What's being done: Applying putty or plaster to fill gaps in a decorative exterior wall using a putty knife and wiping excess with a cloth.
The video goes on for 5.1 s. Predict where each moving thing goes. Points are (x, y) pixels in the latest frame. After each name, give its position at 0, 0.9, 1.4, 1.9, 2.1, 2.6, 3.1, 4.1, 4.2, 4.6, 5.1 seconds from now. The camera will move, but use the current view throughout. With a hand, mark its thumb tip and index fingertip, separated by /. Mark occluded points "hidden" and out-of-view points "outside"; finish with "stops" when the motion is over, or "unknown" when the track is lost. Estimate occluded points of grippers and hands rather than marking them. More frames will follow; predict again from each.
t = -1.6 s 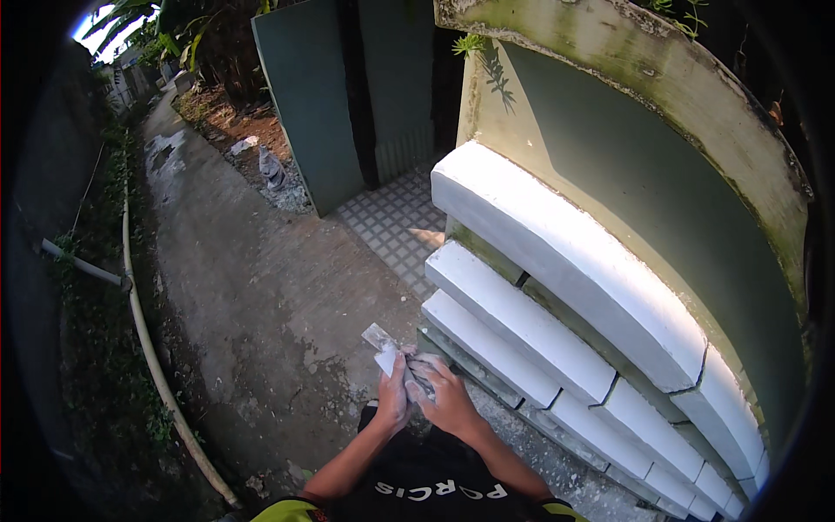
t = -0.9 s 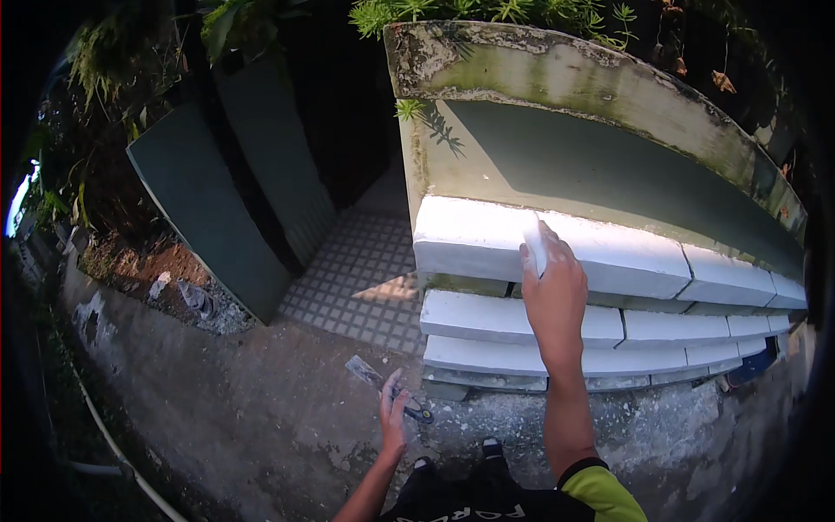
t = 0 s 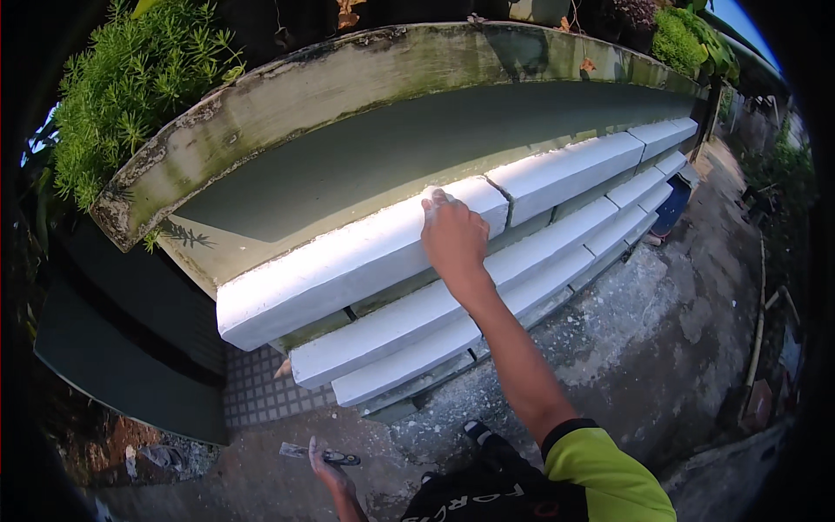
putty knife with dark handle: (317, 454) (337, 454) (348, 453) (344, 460) (345, 459) (354, 454) (375, 461) (345, 472) (340, 470) (334, 479) (328, 478)
folded white cloth-like sheet: (433, 200) (399, 239) (413, 238) (442, 203) (452, 206) (448, 207) (448, 184) (428, 207) (430, 211) (428, 220) (384, 237)
left hand: (316, 449)/(311, 437) (333, 445)/(330, 435) (343, 445)/(344, 436) (338, 453)/(339, 444) (339, 452)/(340, 443) (347, 448)/(347, 439) (368, 454)/(367, 447) (348, 469)/(343, 459) (344, 467)/(338, 456) (336, 477)/(330, 465) (335, 473)/(328, 464)
right hand: (423, 212)/(431, 204) (408, 246)/(409, 227) (420, 250)/(418, 225) (468, 208)/(452, 187) (480, 209)/(455, 189) (469, 211)/(450, 202) (457, 202)/(444, 159) (437, 210)/(425, 196) (438, 211)/(426, 199) (434, 224)/(421, 212) (386, 238)/(374, 227)

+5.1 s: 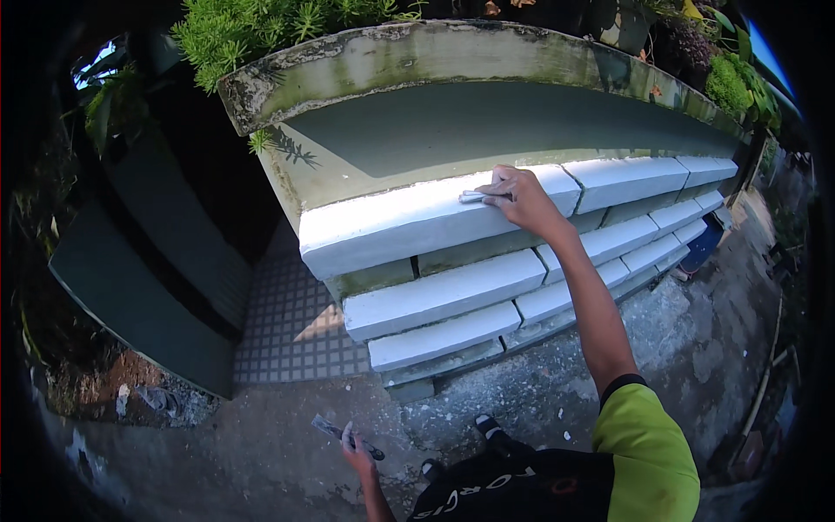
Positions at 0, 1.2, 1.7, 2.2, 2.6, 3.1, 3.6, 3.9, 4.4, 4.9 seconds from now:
putty knife with dark handle: (347, 437) (370, 459) (370, 467) (370, 471) (369, 474) (369, 462) (373, 459) (384, 452) (407, 426) (415, 423)
folded white cloth-like sheet: (483, 197) (333, 229) (300, 239) (295, 250) (294, 235) (311, 242) (368, 228) (406, 189) (469, 194) (493, 185)
left hand: (357, 433)/(351, 423) (383, 456)/(380, 449) (375, 463)/(371, 454) (375, 467)/(370, 458) (375, 470)/(370, 461) (374, 457)/(370, 453) (380, 455)/(375, 454) (387, 449)/(383, 448) (404, 422)/(405, 421) (411, 417)/(413, 415)
right hand: (485, 199)/(476, 187) (339, 220)/(337, 209) (318, 231)/(315, 227) (306, 242)/(310, 236) (311, 225)/(309, 226) (336, 228)/(331, 226) (389, 222)/(381, 214) (419, 192)/(413, 186) (485, 199)/(475, 189) (507, 178)/(510, 180)

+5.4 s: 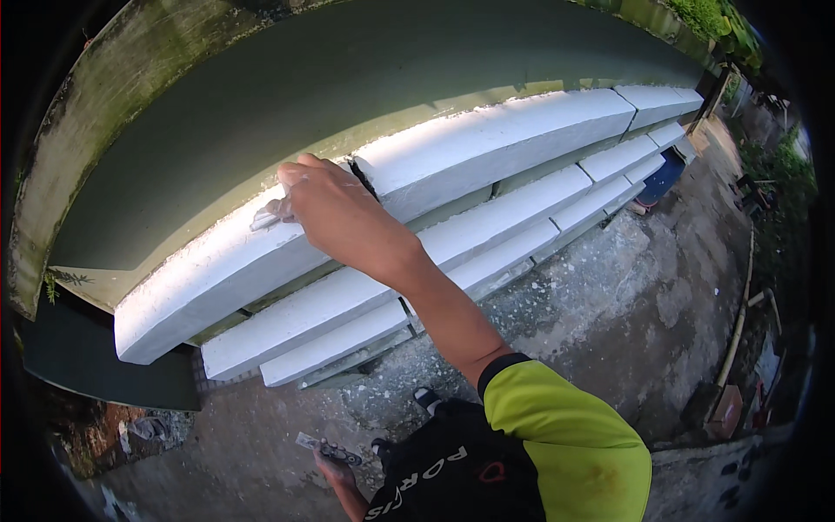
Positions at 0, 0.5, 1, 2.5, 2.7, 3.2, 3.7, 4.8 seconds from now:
putty knife with dark handle: (326, 449) (342, 466) (363, 480) (473, 331) (496, 298) (542, 234) (541, 202) (529, 200)
folded white cloth-like sheet: (271, 215) (287, 218) (362, 275) (593, 185) (592, 174) (606, 172) (612, 169) (588, 175)
left hand: (316, 445)/(321, 442) (332, 463)/(338, 460) (357, 480)/(362, 475) (487, 342)/(482, 341) (510, 314)/(501, 307) (554, 250)/(543, 233) (546, 210)/(539, 200) (541, 213)/(526, 201)
right hand: (302, 198)/(291, 187) (306, 203)/(305, 191) (385, 272)/(371, 255) (591, 196)/(590, 177) (599, 185)/(595, 171) (612, 178)/(608, 167) (620, 175)/(615, 165) (598, 185)/(591, 171)

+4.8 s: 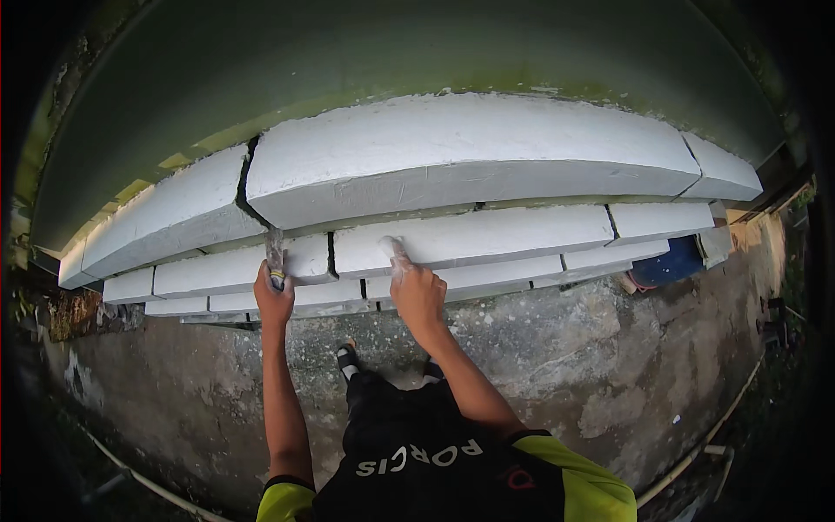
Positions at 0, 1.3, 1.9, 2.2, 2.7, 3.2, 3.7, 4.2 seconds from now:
putty knife with dark handle: (275, 260) (287, 261) (281, 267) (286, 265) (289, 267) (283, 270) (279, 270) (274, 277)
folded white cloth-like sheet: (393, 249) (444, 241) (500, 236) (438, 243) (490, 231) (552, 234) (612, 231) (539, 241)
left hand: (287, 278)/(272, 259) (293, 280)/(285, 267) (291, 281)/(284, 269) (293, 278)/(287, 267) (297, 280)/(289, 266) (292, 280)/(285, 266) (288, 282)/(278, 264) (283, 284)/(275, 267)
right hand: (407, 269)/(410, 243) (447, 259)/(451, 236) (500, 250)/(504, 233) (448, 253)/(453, 238) (486, 247)/(494, 233) (536, 244)/(543, 232) (603, 238)/(609, 229) (541, 255)/(545, 240)

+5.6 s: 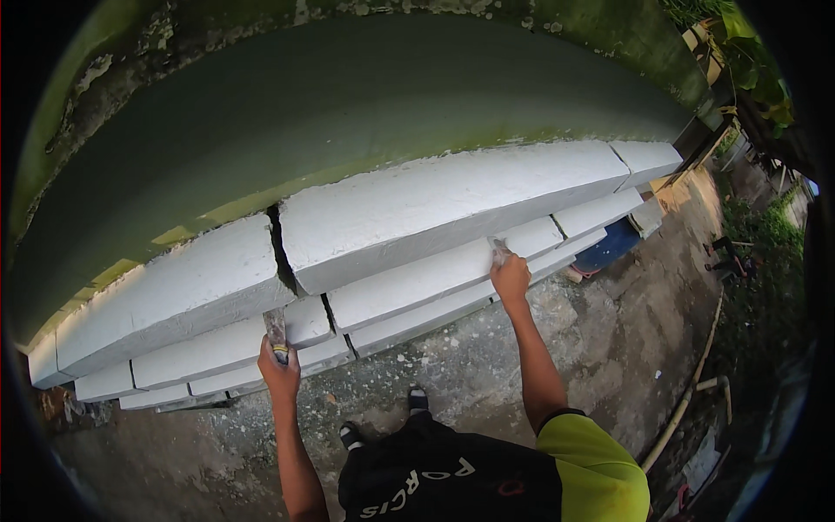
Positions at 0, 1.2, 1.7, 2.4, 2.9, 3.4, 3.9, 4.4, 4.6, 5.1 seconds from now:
putty knife with dark handle: (277, 338) (287, 327) (281, 331) (275, 332) (261, 345) (261, 345) (264, 343) (265, 343) (264, 342) (268, 337)
folded white cloth-like sheet: (498, 249) (493, 253) (448, 268) (504, 248) (432, 278) (485, 272) (502, 264) (490, 254) (497, 254) (417, 290)
right hand: (486, 260)/(490, 249) (481, 266)/(489, 266) (456, 284)/(459, 272) (494, 264)/(498, 255) (445, 291)/(443, 271) (495, 278)/(494, 264) (511, 269)/(512, 257) (491, 265)/(493, 256) (501, 262)/(500, 249) (429, 300)/(428, 281)

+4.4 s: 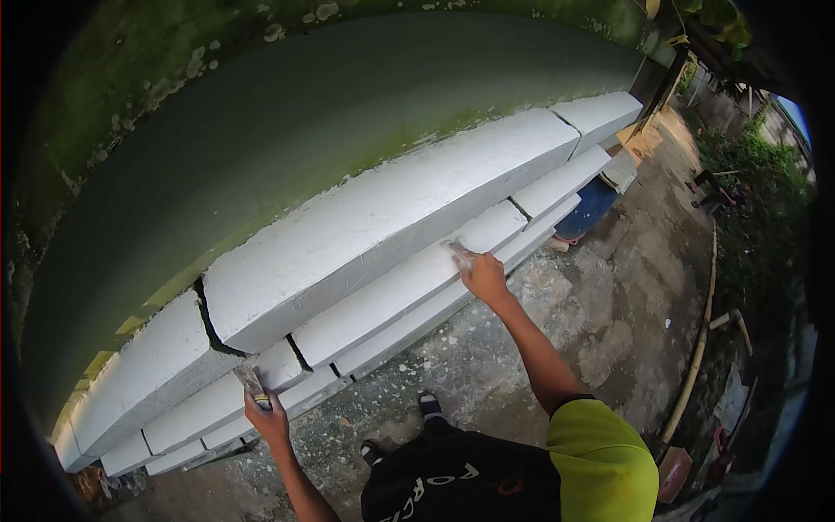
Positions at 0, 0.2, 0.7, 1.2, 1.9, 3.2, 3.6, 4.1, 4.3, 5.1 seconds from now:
folded white cloth-like sheet: (458, 252) (465, 251) (388, 308) (439, 263) (343, 330) (339, 397) (384, 306) (411, 304) (334, 369) (331, 358)
right hand: (461, 264)/(462, 253) (471, 259)/(467, 245) (402, 315)/(397, 296) (437, 278)/(442, 266) (357, 347)/(352, 324) (347, 401)/(333, 380) (381, 330)/(371, 283) (407, 320)/(410, 278) (347, 375)/(333, 354) (353, 367)/(337, 345)

